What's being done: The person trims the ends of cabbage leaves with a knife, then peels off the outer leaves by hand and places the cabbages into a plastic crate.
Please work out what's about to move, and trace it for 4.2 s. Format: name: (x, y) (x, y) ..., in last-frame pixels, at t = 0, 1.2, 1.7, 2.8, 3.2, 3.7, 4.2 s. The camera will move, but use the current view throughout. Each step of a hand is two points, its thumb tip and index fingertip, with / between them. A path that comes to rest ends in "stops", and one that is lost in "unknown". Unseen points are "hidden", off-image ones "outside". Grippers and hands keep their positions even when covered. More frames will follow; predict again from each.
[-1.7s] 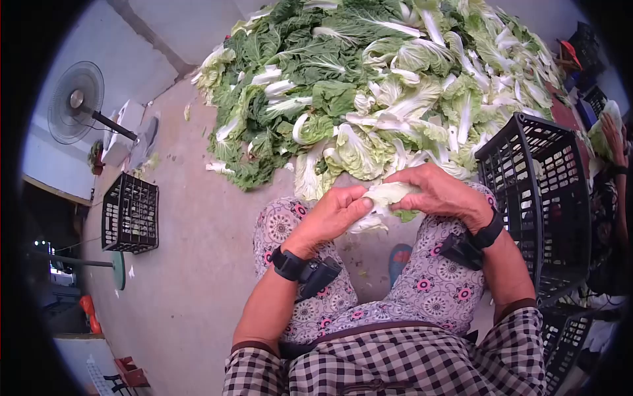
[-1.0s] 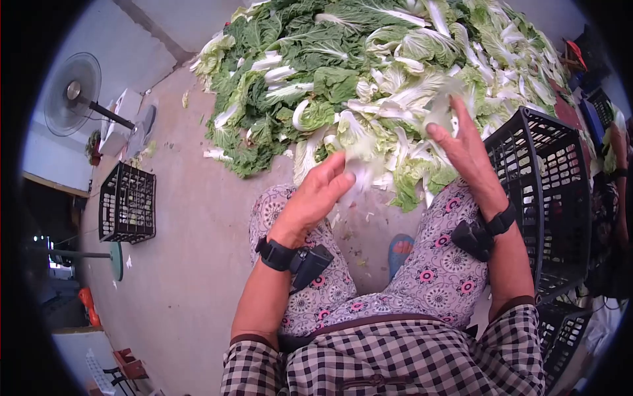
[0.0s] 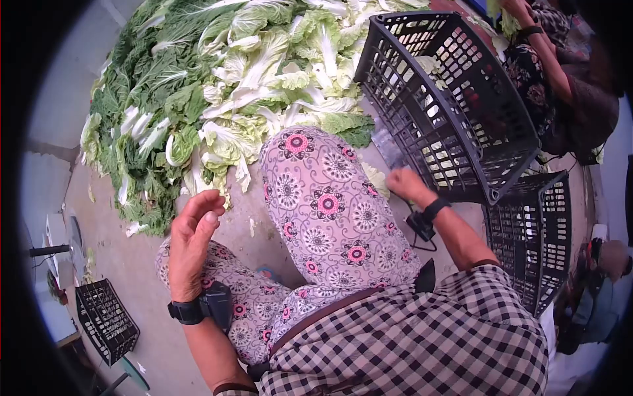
cleaver with green handle: (388, 150) (392, 180) (379, 177) (389, 146) (383, 200) (328, 156) (332, 152)
left hand: (215, 213)/(216, 195) (227, 216)/(229, 200) (228, 218)/(228, 201) (240, 218)/(240, 203) (244, 226)/(240, 210) (227, 238)/(227, 221) (221, 238)/(222, 220)
right hand: (387, 184)/(391, 184) (394, 223)/(398, 218) (392, 218)/(395, 207) (423, 182)/(416, 168) (415, 232)/(412, 217) (331, 183)/(334, 173) (344, 174)/(347, 173)

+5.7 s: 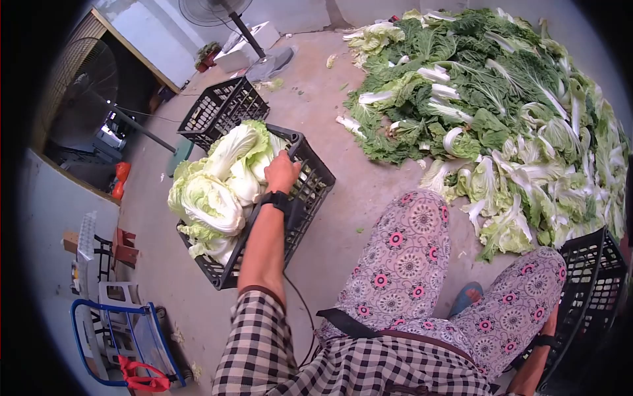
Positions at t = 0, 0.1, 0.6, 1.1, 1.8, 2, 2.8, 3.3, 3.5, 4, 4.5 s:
black plastic crate: (259, 208) (258, 206) (284, 212) (282, 207) (294, 197) (304, 194) (355, 156) (365, 152) (365, 152) (374, 156) (379, 159)
left hand: (297, 165)/(286, 158) (298, 167)/(287, 161) (355, 233)/(347, 221) (203, 269)/(192, 265) (223, 271)/(225, 269) (226, 269)/(229, 268) (253, 179)/(253, 178) (258, 158)/(250, 153) (312, 176)/(312, 163) (439, 183)/(432, 166) (418, 220)/(418, 200)
right hand: (550, 294)/(548, 287) (550, 286)/(550, 278) (557, 155)/(555, 144) (464, 131)/(458, 121) (351, 156)/(361, 153) (359, 165)/(370, 161) (427, 159)/(432, 158) (513, 194)/(518, 188) (544, 210)/(549, 205) (570, 236)/(570, 220) (565, 244)/(565, 230)

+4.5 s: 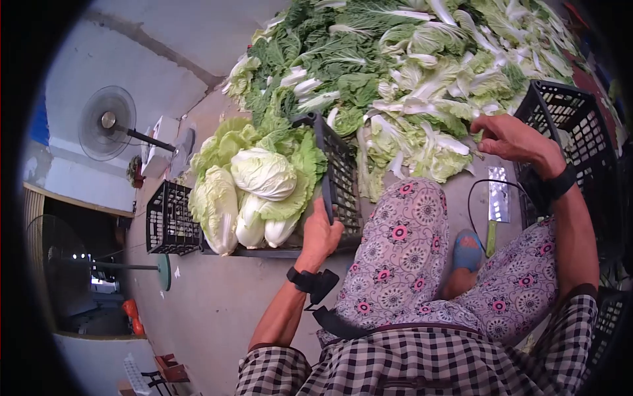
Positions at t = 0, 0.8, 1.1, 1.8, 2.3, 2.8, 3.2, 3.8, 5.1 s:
large yellowish napa cabbage: (218, 208) (214, 206) (189, 214) (368, 208) (584, 45) hidden (590, 195) (587, 202) hidden
left hand: (337, 221)/(328, 205) (233, 242)/(201, 230) (183, 239)/(182, 229) (289, 201)/(329, 183) (332, 225)/(343, 189) (334, 219)/(330, 198) (348, 244)/(347, 208) (347, 240)/(344, 209) (188, 385)/(157, 365)
right hand: (485, 149)/(480, 133) (477, 85)/(478, 77) (470, 105)/(472, 94) (428, 201)/(352, 157) unknown

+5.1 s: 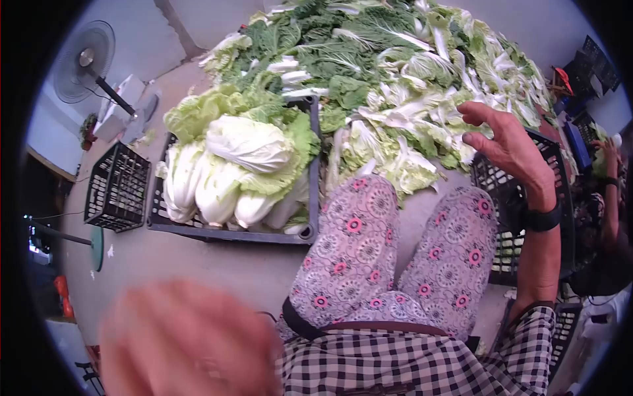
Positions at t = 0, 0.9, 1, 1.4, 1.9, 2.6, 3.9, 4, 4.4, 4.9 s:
large pale napa cabbage: (249, 145) (240, 144) (243, 135) (325, 100) (306, 78) (553, 91) hidden hidden hidden hidden
leafy napa cabbage: (220, 190) (220, 190) (220, 190) (220, 190) (220, 190) (220, 190) (223, 173) (223, 161) (274, 121) (437, 149)
left hand: (172, 373)/(130, 323) (220, 136)/(180, 125) (234, 141)/(175, 117) (352, 146)/(234, 66) (325, 139)/(297, 101) (206, 195)/(200, 187) (208, 189)/(203, 185) (197, 183)/(204, 177) (219, 162)/(265, 154) (367, 206)/(362, 170)
right hand: (469, 138)/(465, 108) (372, 121)/(367, 101) (356, 128)/(355, 82) (352, 142)/(349, 58) (374, 154)/(337, 73) (572, 100)/(570, 91) (536, 187)/(537, 180) (547, 175)/(548, 168) (500, 168)/(530, 87) (448, 171)/(460, 105)

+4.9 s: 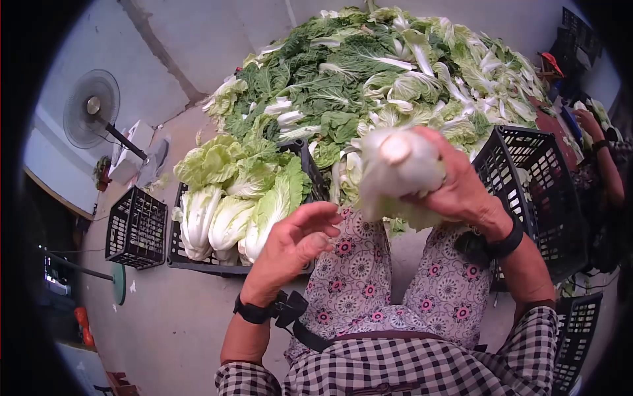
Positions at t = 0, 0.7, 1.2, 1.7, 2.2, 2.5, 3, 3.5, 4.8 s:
leafy napa cabbage: (401, 176) (562, 173) (549, 197) (533, 197) hidden hidden hidden hidden hidden
slender green napa cabbage: (275, 210) (275, 212) (257, 211) (260, 204) (316, 183) (378, 181) (496, 128) (559, 201) hidden
loose white-stemmed napa cabbage: (200, 216) (200, 216) (200, 216) (200, 216) (200, 216) (200, 216) (200, 216) (200, 216) (192, 201)
left hand: (327, 236)/(333, 205) (269, 256)/(246, 227) (239, 229)/(230, 220) (224, 234)/(213, 214) (307, 223)/(273, 166) (350, 224)/(309, 153) (295, 244)/(284, 221) (302, 248)/(290, 239) (180, 208)/(178, 210)
right hand: (405, 196)/(406, 135) (566, 158)/(576, 150) (551, 195)/(560, 177) (536, 216)/(539, 193) (473, 203)/(492, 111) (377, 215)/(374, 137) (513, 101)/(518, 87) (561, 182)/(571, 169) (533, 170)/(532, 160)

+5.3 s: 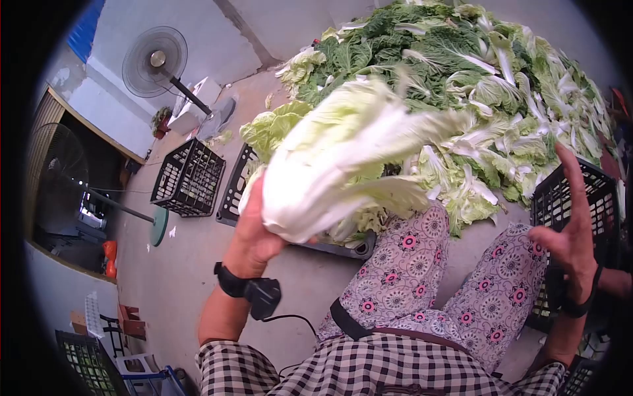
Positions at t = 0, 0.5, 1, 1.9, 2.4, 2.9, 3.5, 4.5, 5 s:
loose white-stemmed napa cabbage: (341, 158) (496, 218) (609, 236) (593, 248) (583, 274) hidden hidden hidden hidden
broad pale green napa cabbage: (295, 189) (295, 189) (295, 189) (295, 187) (289, 185) (260, 155) (489, 221) (563, 170) (615, 228)
left hand: (259, 170)/(304, 165) (422, 227)/(440, 191) (289, 179)/(288, 168) (282, 193)/(277, 194) (277, 187)/(270, 189) (235, 163)/(203, 140) (462, 248)/(462, 132) (424, 222)/(420, 190) (284, 179)/(286, 176)
right hand: (535, 228)/(563, 151) (525, 222)/(545, 169) unknown

